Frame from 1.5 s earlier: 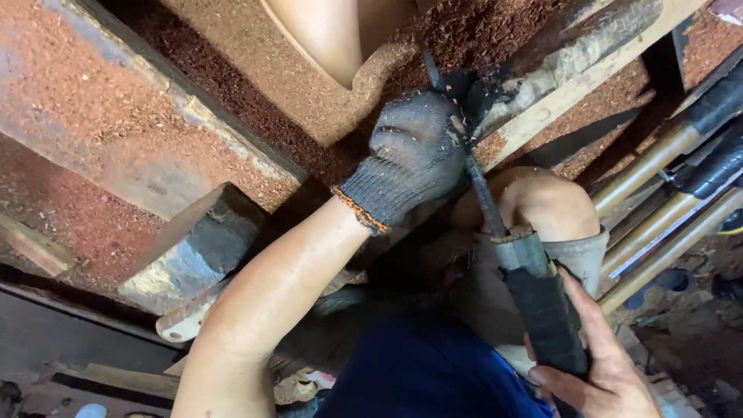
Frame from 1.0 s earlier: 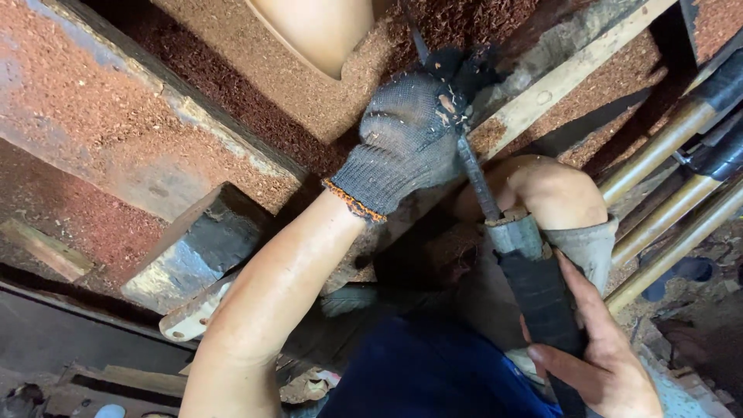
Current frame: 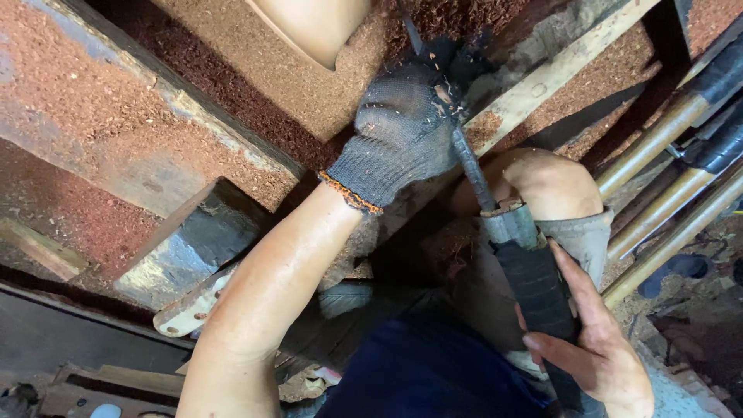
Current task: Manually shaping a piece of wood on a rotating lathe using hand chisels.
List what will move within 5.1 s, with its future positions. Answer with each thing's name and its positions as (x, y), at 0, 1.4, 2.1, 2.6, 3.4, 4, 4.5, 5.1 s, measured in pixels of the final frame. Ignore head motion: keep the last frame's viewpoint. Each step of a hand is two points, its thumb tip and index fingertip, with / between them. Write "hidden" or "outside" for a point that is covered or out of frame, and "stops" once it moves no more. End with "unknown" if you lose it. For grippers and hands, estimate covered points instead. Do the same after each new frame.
long chisel with black taped handle: (509, 225) (505, 225) (508, 222) (514, 222) (530, 205) (548, 186) (530, 200) (496, 222)
left hand: (449, 102)/(445, 101) (466, 153)/(487, 58) (466, 129)/(447, 61) (449, 100)/(438, 51) (457, 115)/(446, 50) (447, 100)/(442, 58) (453, 101)/(440, 72) (446, 96)/(437, 76)
right hand: (528, 348)/(550, 252) (521, 338)/(533, 258) (525, 333)/(541, 248) (538, 331)/(550, 248) (585, 314)/(585, 223) (627, 287)/(607, 192) (586, 306)/(583, 210) (522, 331)/(540, 239)

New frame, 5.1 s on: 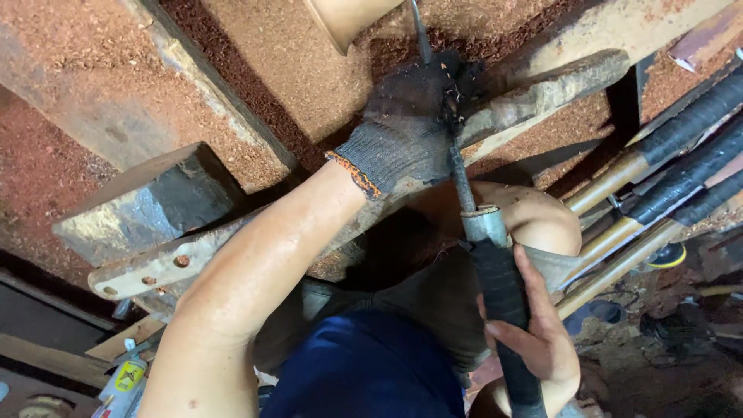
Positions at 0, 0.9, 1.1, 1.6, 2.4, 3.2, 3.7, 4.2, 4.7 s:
long chisel with black taped handle: (484, 226) (491, 219) (496, 212) (516, 198) (540, 169) (609, 245) (622, 230) (610, 200) (605, 188)
left hand: (463, 100)/(457, 78) (458, 99)/(450, 74) (468, 106)/(456, 66) (462, 89)/(462, 69) (461, 95)/(462, 57) unknown
right hand: (489, 331)/(515, 250) (500, 323)/(526, 240) (513, 318)/(532, 236) (549, 301)/(558, 217) (592, 268)/(587, 176) (675, 336)/(662, 274) (676, 320)/(667, 239) (663, 302)/(662, 203) (650, 290)/(654, 189)

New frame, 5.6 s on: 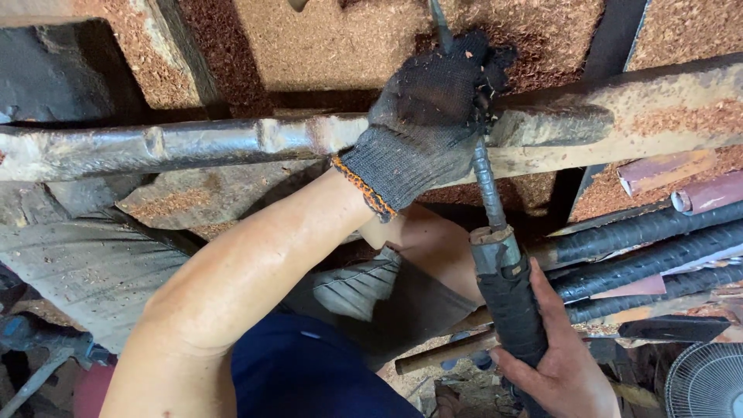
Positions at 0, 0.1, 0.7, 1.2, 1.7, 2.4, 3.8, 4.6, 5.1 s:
long chisel with black taped handle: (496, 248) (496, 247) (493, 247) (493, 242) (474, 243) (459, 244) (457, 239) (453, 236) (457, 230)
left hand: (483, 98)/(494, 65) (481, 102)/(498, 65) (483, 101)/(484, 74) (490, 101)/(496, 69) (487, 100)/(520, 59) (498, 141)/(524, 96) (478, 118)/(504, 86) (464, 123)/(493, 84) (464, 104)/(481, 84)
right hand: (496, 350)/(536, 262) (496, 350)/(535, 261) (495, 347)/(534, 255) (490, 346)/(531, 267) (461, 340)/(508, 266) (430, 334)/(477, 267) (427, 326)/(473, 262) (432, 323)/(473, 257) (441, 320)/(480, 255)

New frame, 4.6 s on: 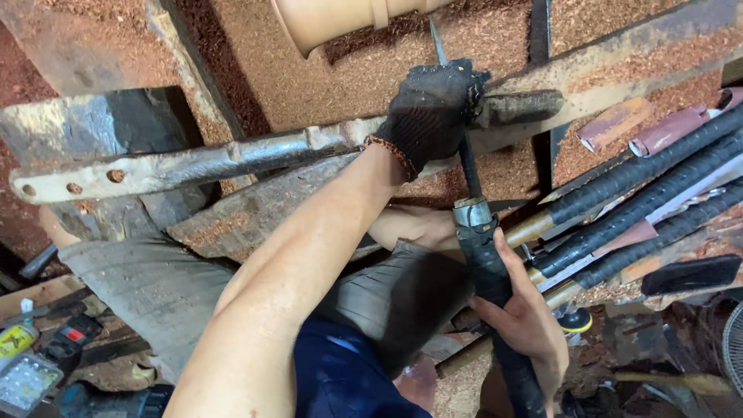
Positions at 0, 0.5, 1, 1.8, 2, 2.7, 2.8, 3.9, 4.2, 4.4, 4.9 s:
long chisel with black taped handle: (474, 216) (476, 210) (469, 215) (477, 216) (479, 214) (479, 211) (477, 212) (484, 206) (487, 202) (487, 200) (474, 207)
left hand: (462, 121)/(476, 86) (458, 107)/(468, 88) (493, 113)/(487, 84) (472, 112)/(491, 86) (468, 108)/(480, 86) (467, 105)/(477, 84) (470, 107)/(476, 89) (469, 113)/(480, 85) (465, 102)/(467, 84) (463, 104)/(468, 84) (484, 109)/(495, 77)
right hand: (473, 303)/(496, 233) (481, 300)/(502, 230) (458, 301)/(488, 240) (469, 301)/(492, 239) (478, 301)/(498, 239) (479, 300)/(499, 232) (476, 299)/(496, 236) (482, 295)/(500, 238) (494, 292)/(509, 229) (493, 290)/(507, 229) (464, 296)/(487, 236)

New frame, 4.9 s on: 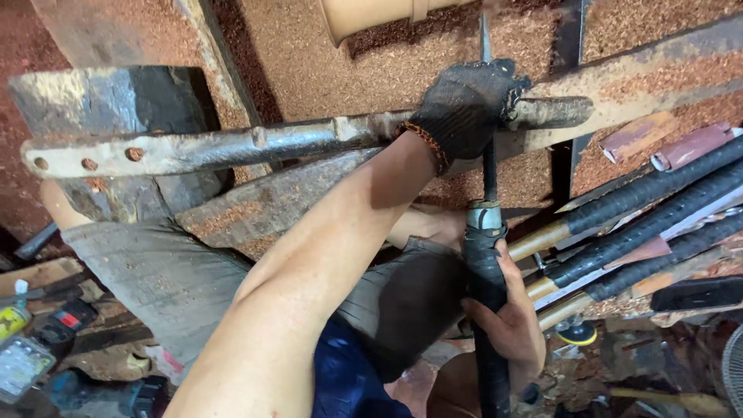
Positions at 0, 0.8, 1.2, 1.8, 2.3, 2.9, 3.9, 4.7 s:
left hand: (502, 122)/(516, 92) (500, 121)/(527, 93) (485, 114)/(508, 89) (471, 125)/(483, 96) (482, 116)/(506, 92) (495, 113)/(525, 89) (466, 133)/(470, 109) (492, 126)/(514, 106)
right hand: (467, 305)/(493, 248) (460, 303)/(488, 250) (476, 305)/(494, 253) (487, 302)/(505, 241) (470, 304)/(491, 250) (461, 301)/(490, 249) (493, 301)/(509, 242) (453, 305)/(484, 252)

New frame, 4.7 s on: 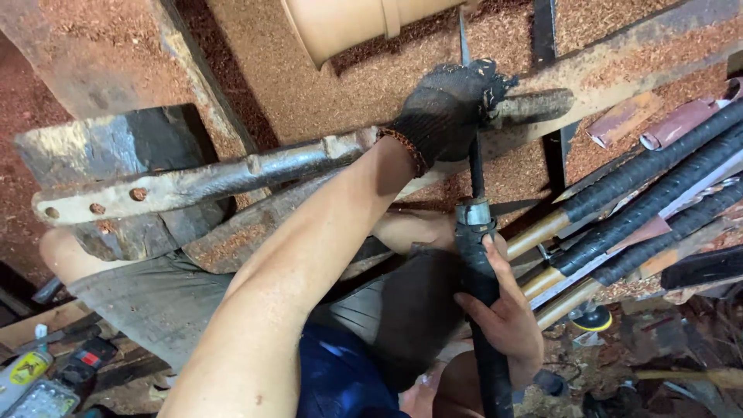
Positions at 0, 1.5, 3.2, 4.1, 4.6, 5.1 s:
long chisel with black taped handle: (474, 215) (500, 200) (469, 230) (469, 218) (464, 218) (463, 218)
left hand: (476, 116)/(495, 93) (474, 113)/(470, 86) unknown
right hand: (459, 299)/(484, 242) (507, 289)/(519, 227) (470, 321)/(494, 260) (454, 314)/(491, 243) stops

